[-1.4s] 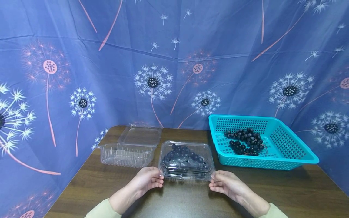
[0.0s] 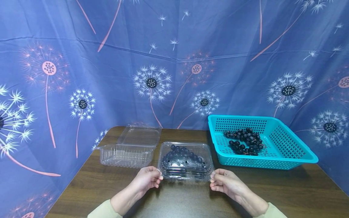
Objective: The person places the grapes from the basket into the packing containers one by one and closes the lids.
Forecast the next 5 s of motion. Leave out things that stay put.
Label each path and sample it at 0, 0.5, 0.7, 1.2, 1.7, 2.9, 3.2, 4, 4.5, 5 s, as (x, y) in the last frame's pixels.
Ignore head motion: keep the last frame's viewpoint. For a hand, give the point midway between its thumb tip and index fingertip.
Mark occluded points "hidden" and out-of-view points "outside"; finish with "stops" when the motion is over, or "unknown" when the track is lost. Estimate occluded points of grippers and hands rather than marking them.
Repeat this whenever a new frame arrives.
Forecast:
left hand: (163, 176) (163, 175) (163, 175) (161, 173) (166, 170) (189, 174) (190, 176) (188, 172) (188, 172) (188, 169)
right hand: (215, 180) (216, 179) (216, 179) (219, 178) (226, 172) (230, 159) (232, 159) (237, 159) (237, 157) (238, 156)

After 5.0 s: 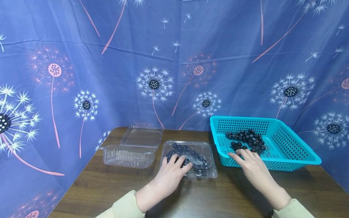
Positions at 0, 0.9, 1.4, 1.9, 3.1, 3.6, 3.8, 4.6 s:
clear plastic clamshell container with grapes: (188, 159) (188, 156) (188, 152) (189, 149) (189, 143) (189, 142) (189, 140) (189, 137)
left hand: (190, 170) (191, 165) (191, 161) (191, 157) (192, 149) (193, 146) (193, 145) (192, 140)

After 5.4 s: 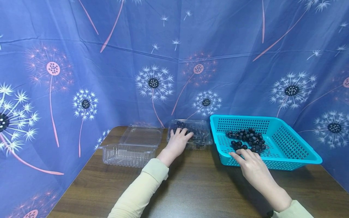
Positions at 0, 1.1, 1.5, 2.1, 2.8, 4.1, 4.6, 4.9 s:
left hand: (193, 137) (193, 139) (193, 142) (188, 143) (167, 146) (117, 138) (107, 143) (107, 148)
right hand: (240, 157) (240, 158) (237, 156) (229, 152) (210, 150) (203, 151) (220, 153) (226, 156)

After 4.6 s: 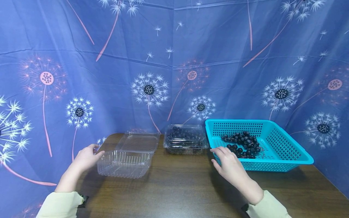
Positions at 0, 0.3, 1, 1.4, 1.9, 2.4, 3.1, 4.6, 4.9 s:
empty clear plastic clamshell container: (128, 157) (127, 158) (128, 161) (129, 163) (130, 163) (130, 163) (129, 161) (161, 152) (169, 155)
left hand: (102, 150) (103, 155) (101, 165) (102, 168) (103, 171) (103, 173) (103, 170) (132, 157) (141, 160)
right hand: (215, 156) (222, 159) (230, 162) (229, 162) (231, 163) (237, 147) (239, 141) (243, 152) (243, 153)

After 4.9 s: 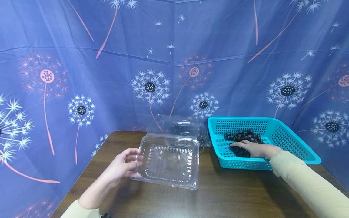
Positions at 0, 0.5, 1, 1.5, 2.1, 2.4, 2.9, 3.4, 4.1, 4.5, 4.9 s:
empty clear plastic clamshell container: (170, 154) (179, 155) (183, 158) (185, 160) (187, 163) stops
bunch of dark grapes: (243, 151) (242, 151) (241, 151) (241, 151) (240, 150) (241, 148) (241, 144) (240, 138) (235, 131) (229, 130) (225, 131)
left hand: (142, 159) (152, 162) (157, 167) (160, 170) (162, 174) (162, 175) (163, 175) (163, 173) stops
right hand: (247, 152) (245, 154) (246, 155) (246, 156) (243, 157) (243, 155) (246, 150) (246, 144) (241, 136) (235, 134) (230, 135)

